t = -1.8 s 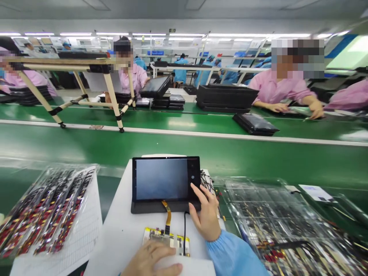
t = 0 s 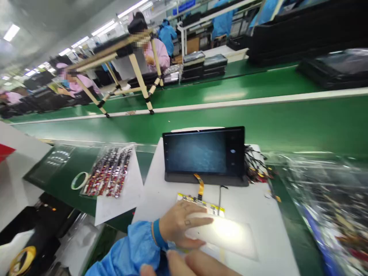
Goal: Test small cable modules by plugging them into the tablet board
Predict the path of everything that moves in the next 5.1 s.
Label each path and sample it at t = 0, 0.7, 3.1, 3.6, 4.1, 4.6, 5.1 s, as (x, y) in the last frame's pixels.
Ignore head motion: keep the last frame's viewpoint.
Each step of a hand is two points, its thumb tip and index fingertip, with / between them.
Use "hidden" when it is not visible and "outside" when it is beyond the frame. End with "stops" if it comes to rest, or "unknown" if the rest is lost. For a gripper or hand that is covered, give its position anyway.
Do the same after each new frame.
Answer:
white foam pad: (221, 234) (224, 239) hidden hidden (222, 230) (202, 218) (172, 208)

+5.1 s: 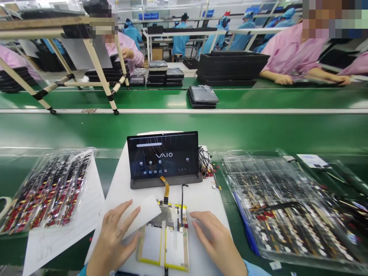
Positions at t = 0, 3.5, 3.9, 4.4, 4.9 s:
white foam pad: (137, 217) hidden hidden hidden (115, 213)
thin black cable module: hidden hidden hidden outside (197, 211)
right hand: (197, 220)/(189, 217) (363, 222)/outside outside outside (201, 250)/(192, 241)

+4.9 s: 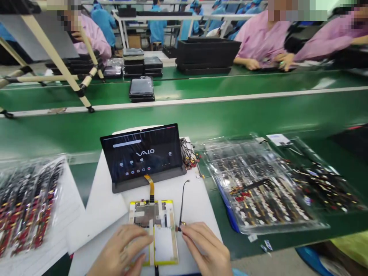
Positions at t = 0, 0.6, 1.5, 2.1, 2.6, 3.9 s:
white foam pad: (98, 222) (98, 222) (98, 222) (98, 222) (104, 216) (169, 233)
thin black cable module: (182, 204) (170, 200) (168, 199) (168, 201) (167, 213) (166, 197)
left hand: (133, 255)/(147, 238) (155, 226)/(165, 223) (160, 230)/(168, 225) (165, 234)/(171, 222) (113, 221)/(114, 203) (165, 248)/(165, 216)
right hand: (188, 240)/(179, 233) (177, 223)/(170, 222) (177, 222)/(169, 220) (181, 230)/(172, 213) (147, 191)/(145, 170) (177, 178)/(174, 180)

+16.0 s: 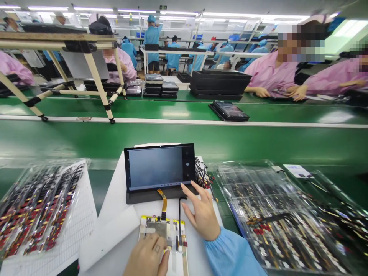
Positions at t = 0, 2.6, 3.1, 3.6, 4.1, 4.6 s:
thin black cable module: hidden hidden outside (264, 202) (183, 221) (181, 222)
right hand: (184, 199)/(181, 184) (346, 218)/(347, 216) outside (272, 236)/(276, 231) (187, 247)/(182, 247) (187, 247)/(181, 246)

